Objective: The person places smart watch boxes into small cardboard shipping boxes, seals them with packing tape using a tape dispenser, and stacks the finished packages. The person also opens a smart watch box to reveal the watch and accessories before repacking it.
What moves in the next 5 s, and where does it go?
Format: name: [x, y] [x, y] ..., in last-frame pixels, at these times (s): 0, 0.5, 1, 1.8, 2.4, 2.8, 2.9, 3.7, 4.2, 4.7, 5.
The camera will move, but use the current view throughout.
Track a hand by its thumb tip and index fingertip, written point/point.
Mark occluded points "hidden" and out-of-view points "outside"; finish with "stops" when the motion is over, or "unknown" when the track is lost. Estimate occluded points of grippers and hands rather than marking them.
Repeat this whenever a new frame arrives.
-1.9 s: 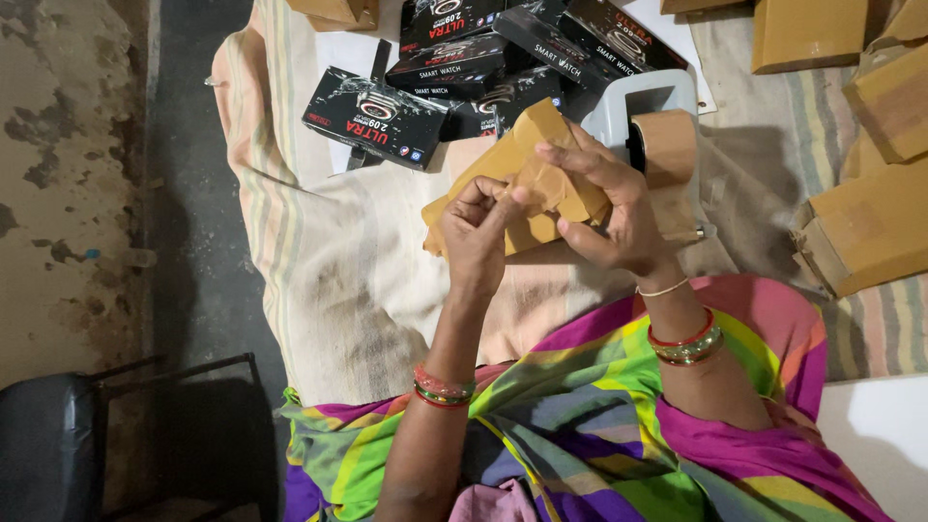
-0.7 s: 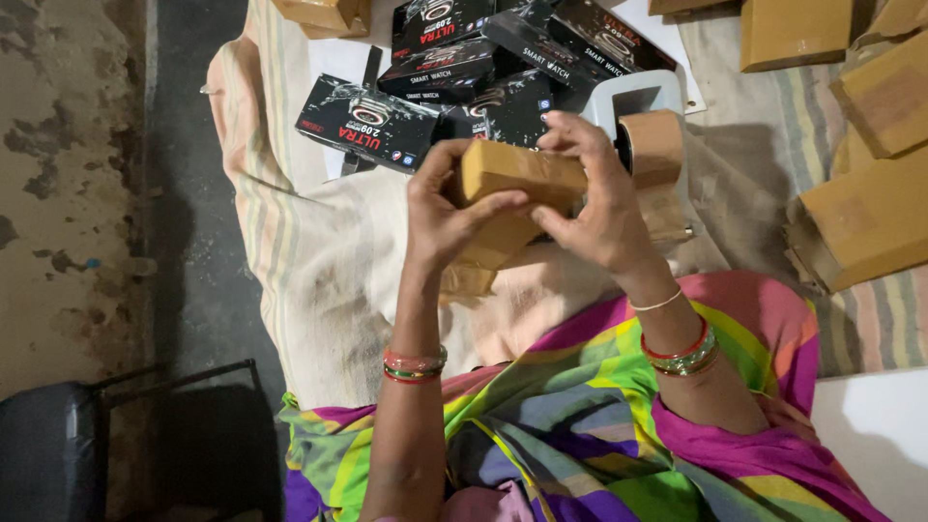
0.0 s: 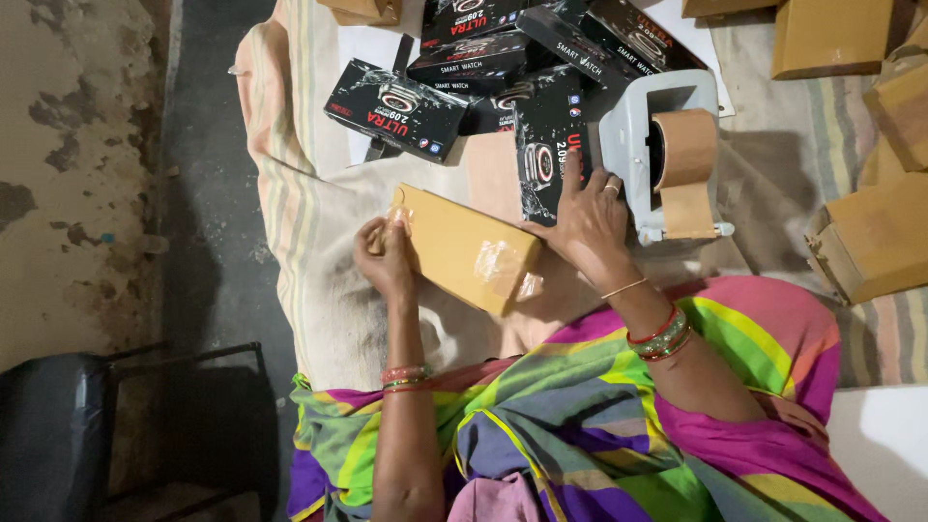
small brown cardboard shipping box: [464, 249] [463, 253] [391, 160] [500, 173] [512, 185] [498, 172] [530, 219] [562, 221] [542, 215] [549, 221] [521, 203]
black smart watch box: [551, 157] [556, 163] [551, 154] [647, 89] [772, 87] [707, 135] [719, 94] [707, 84] [684, 124] [603, 140] [511, 159]
left hand: [397, 224]/[381, 222] [428, 292]/[412, 218] [410, 228]/[416, 213] [476, 195]/[460, 166] [453, 160]/[467, 130] [471, 118]/[467, 87] [474, 107]/[465, 88] [595, 185]/[541, 109] [585, 210]/[530, 117] [585, 208]/[531, 122] [537, 174]/[488, 116]
right hand: [526, 227]/[575, 153] [564, 228]/[528, 169] [535, 229]/[566, 152] [680, 146]/[714, 108] [790, 136]/[799, 80] [799, 156]/[869, 145] [796, 159]/[797, 155] [801, 116]/[757, 120] [791, 176]/[749, 177] [690, 187]/[651, 184] [624, 179]/[549, 156]

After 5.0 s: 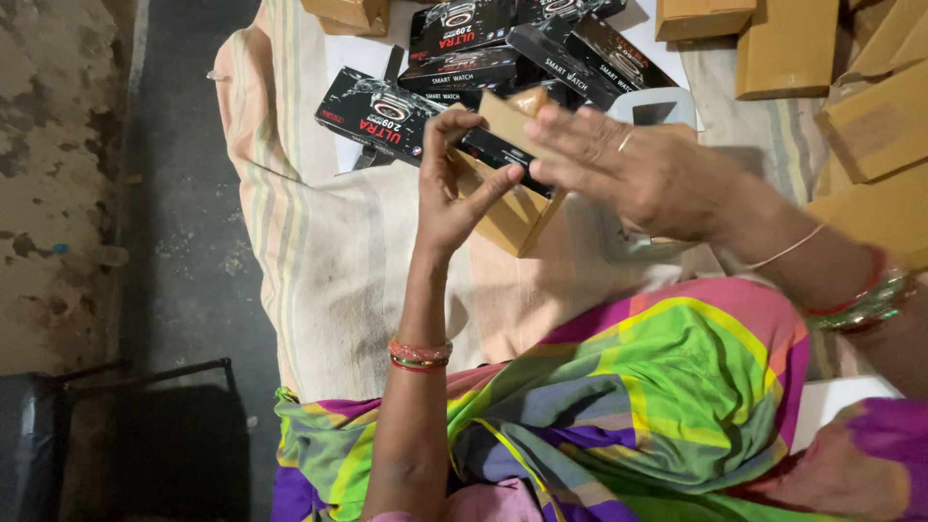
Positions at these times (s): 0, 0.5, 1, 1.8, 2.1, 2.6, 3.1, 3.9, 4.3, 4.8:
strip of brown packing tape: hidden hidden hidden hidden hidden hidden hidden [673, 212] [673, 214] [688, 230]
left hand: [525, 175]/[479, 121] [504, 154]/[447, 120] [474, 158]/[465, 154] [474, 165]/[474, 140] [493, 179]/[468, 158] [477, 175]/[463, 176] [498, 182]/[476, 162] [504, 171]/[465, 155] [503, 172]/[459, 158] [505, 169]/[464, 152]
right hand: [607, 175]/[540, 153] [561, 180]/[571, 134] [575, 158]/[554, 129] [547, 162]/[524, 150] [546, 159]/[521, 156] [537, 181]/[517, 176] [498, 183]/[524, 159] [512, 189]/[541, 131] [673, 205]/[703, 201] [698, 233]/[706, 245]

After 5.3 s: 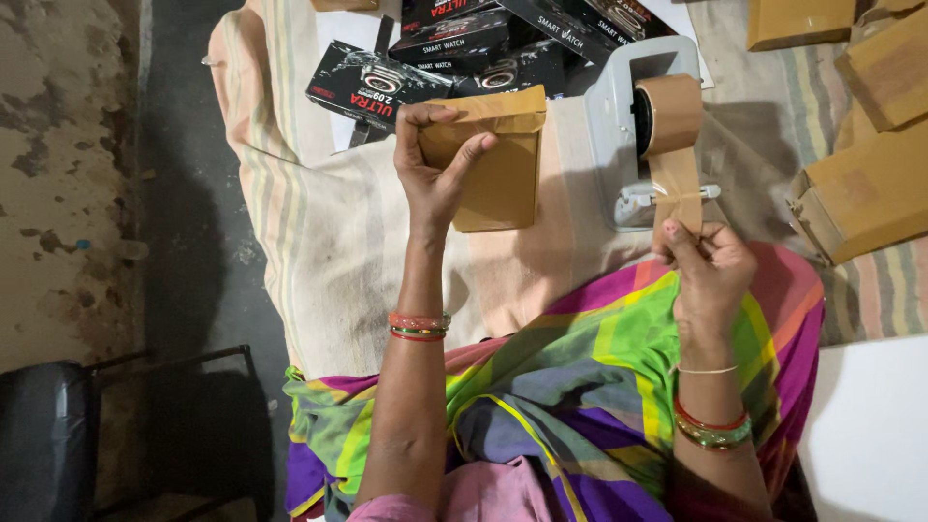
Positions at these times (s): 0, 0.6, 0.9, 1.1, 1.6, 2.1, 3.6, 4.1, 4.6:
small brown cardboard shipping box: [492, 160] [491, 157] [494, 157] [483, 160] [489, 171] [497, 177] [488, 183] stops
strip of brown packing tape: [677, 218] [671, 214] [483, 190] [477, 147] [483, 137] [490, 144] hidden hidden hidden
left hand: [491, 138]/[449, 120] [481, 136]/[451, 112] [484, 142]/[459, 113] [484, 146]/[462, 115] [494, 159]/[458, 128] [497, 152]/[461, 133] [477, 171]/[438, 143] [418, 187]/[414, 166] [448, 194]/[423, 170]
right hand: [674, 224]/[681, 229] [670, 220]/[683, 219] [518, 187]/[513, 174] [489, 152]/[492, 140] [498, 145]/[515, 129] [505, 150]/[516, 73] [506, 215]/[509, 136] [477, 224]/[477, 172] [492, 191]/[505, 135]

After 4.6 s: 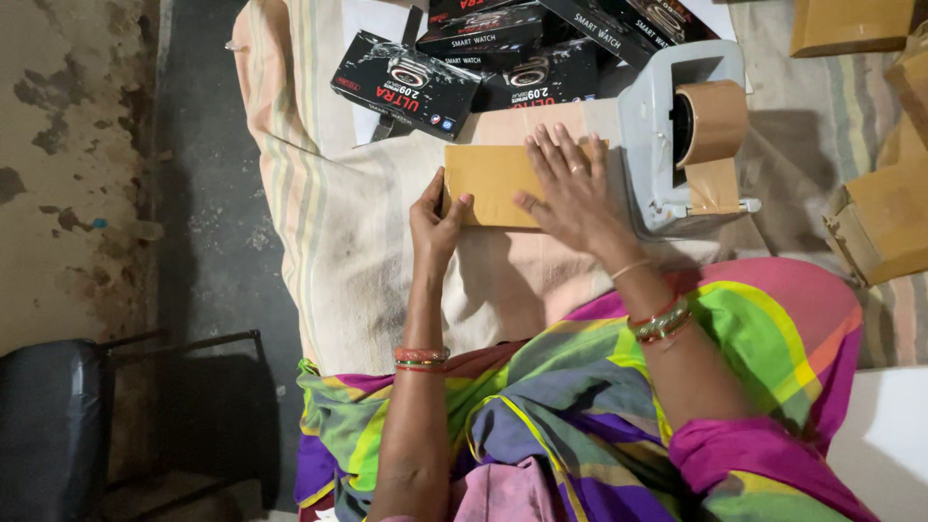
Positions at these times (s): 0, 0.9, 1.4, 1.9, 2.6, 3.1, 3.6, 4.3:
small brown cardboard shipping box: [515, 186] [527, 195] [525, 195] [526, 201] [516, 213] [510, 221] [503, 213] [510, 211]
left hand: [466, 193]/[441, 167] [479, 156]/[449, 190] [479, 155]/[453, 190] [459, 168]/[451, 183] [465, 222]/[451, 180] [512, 183]/[464, 144] [436, 199]/[429, 178] [438, 191]/[440, 197]
right hand: [514, 192]/[530, 134] [521, 119]/[551, 71] [523, 117]/[558, 78] [582, 138]/[606, 130] [562, 213]/[572, 168] [523, 181]/[538, 133] [564, 154]/[567, 136] [556, 153]/[555, 157]

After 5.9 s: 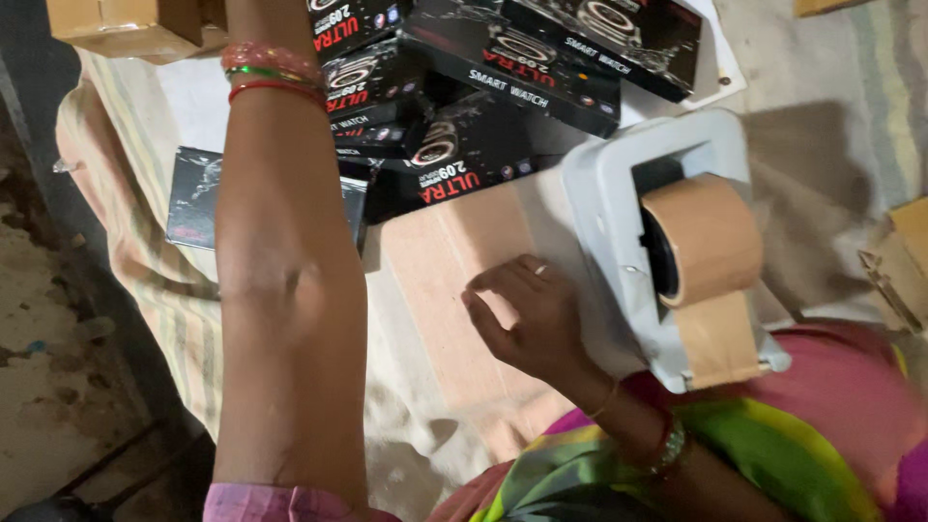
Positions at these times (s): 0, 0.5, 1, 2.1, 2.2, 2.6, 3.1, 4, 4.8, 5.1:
black smart watch box: [203, 200] [203, 200] [203, 200] [203, 200] [203, 200] [203, 200] [255, 206] [387, 320] [384, 344] [375, 369]
larger brown cardboard box with loose flaps: hidden hidden hidden [416, 374] [424, 335] [551, 173] [501, 347] stops
right hand: [470, 293]/[478, 293] [461, 313]/[467, 303] [466, 308]/[471, 303] [775, 242]/[801, 213] [836, 208]/[869, 185] [841, 166]/[881, 143] [785, 182]/[826, 161] [441, 348]/[430, 267] [441, 360]/[430, 286] [436, 383]/[416, 314]

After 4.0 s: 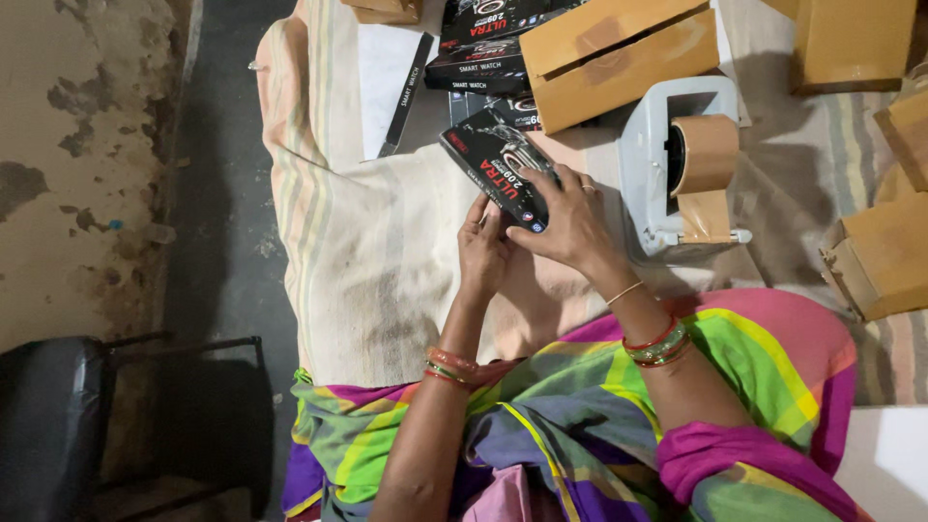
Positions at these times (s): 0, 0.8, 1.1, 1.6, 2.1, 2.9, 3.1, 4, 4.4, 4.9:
black smart watch box: [502, 167] [505, 168] [500, 171] [510, 190] [522, 198] [520, 163] [524, 165] [550, 151] [551, 150] [541, 139]
left hand: [496, 209]/[499, 188] [501, 205]/[497, 183] [496, 205]/[498, 183] [479, 216]/[481, 202] [417, 217]/[489, 189] [509, 195]/[514, 187] [512, 193]/[520, 191] [527, 195]/[523, 188] [520, 197]/[528, 188] [510, 191]/[514, 188]
right hand: [513, 235]/[526, 167] [520, 224]/[528, 169] [517, 228]/[516, 178] [574, 214]/[557, 159] [550, 183]/[561, 165] [527, 233]/[541, 160] [529, 233]/[544, 162] [600, 169]/[570, 168] [610, 169]/[579, 167] [580, 208]/[572, 167]

